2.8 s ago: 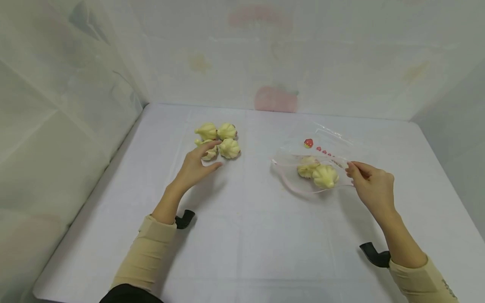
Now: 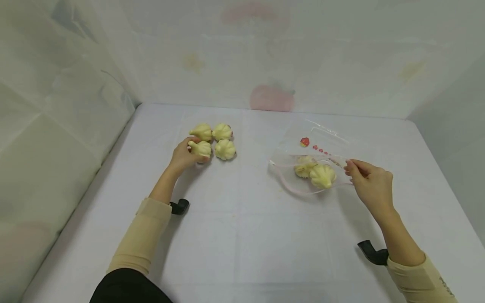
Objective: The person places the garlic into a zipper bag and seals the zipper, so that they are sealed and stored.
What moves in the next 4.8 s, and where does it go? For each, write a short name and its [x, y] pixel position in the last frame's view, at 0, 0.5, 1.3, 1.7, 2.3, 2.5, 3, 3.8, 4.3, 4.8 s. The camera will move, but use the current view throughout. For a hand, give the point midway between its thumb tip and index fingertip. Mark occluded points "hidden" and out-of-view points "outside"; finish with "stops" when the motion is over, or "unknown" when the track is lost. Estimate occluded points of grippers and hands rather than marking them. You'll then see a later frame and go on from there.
pale garlic bulb: [202, 151] [199, 147] [247, 158] [274, 173] [295, 181] [299, 180] [305, 181] [306, 177] [309, 176] [311, 176]
left hand: [197, 149] [194, 147] [242, 160] [270, 177] [290, 185] [293, 184] [299, 185] [298, 179] stops

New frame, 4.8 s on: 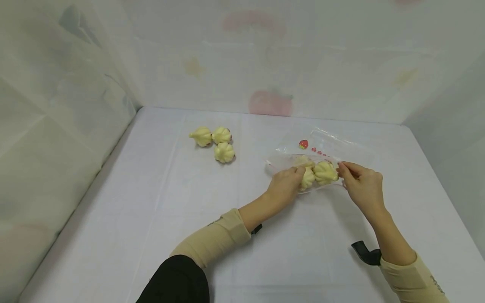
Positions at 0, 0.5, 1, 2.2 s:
left hand: [295, 178] [297, 176] [300, 173] [283, 178]

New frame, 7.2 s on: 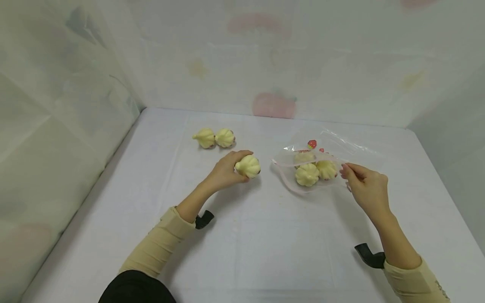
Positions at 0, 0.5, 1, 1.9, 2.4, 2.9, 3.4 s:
pale garlic bulb: [249, 166] [258, 171] [279, 180] [308, 178] [323, 174] [325, 174] [328, 173]
left hand: [245, 167] [253, 172] [272, 182] [301, 180] [316, 178] [318, 175] [321, 178]

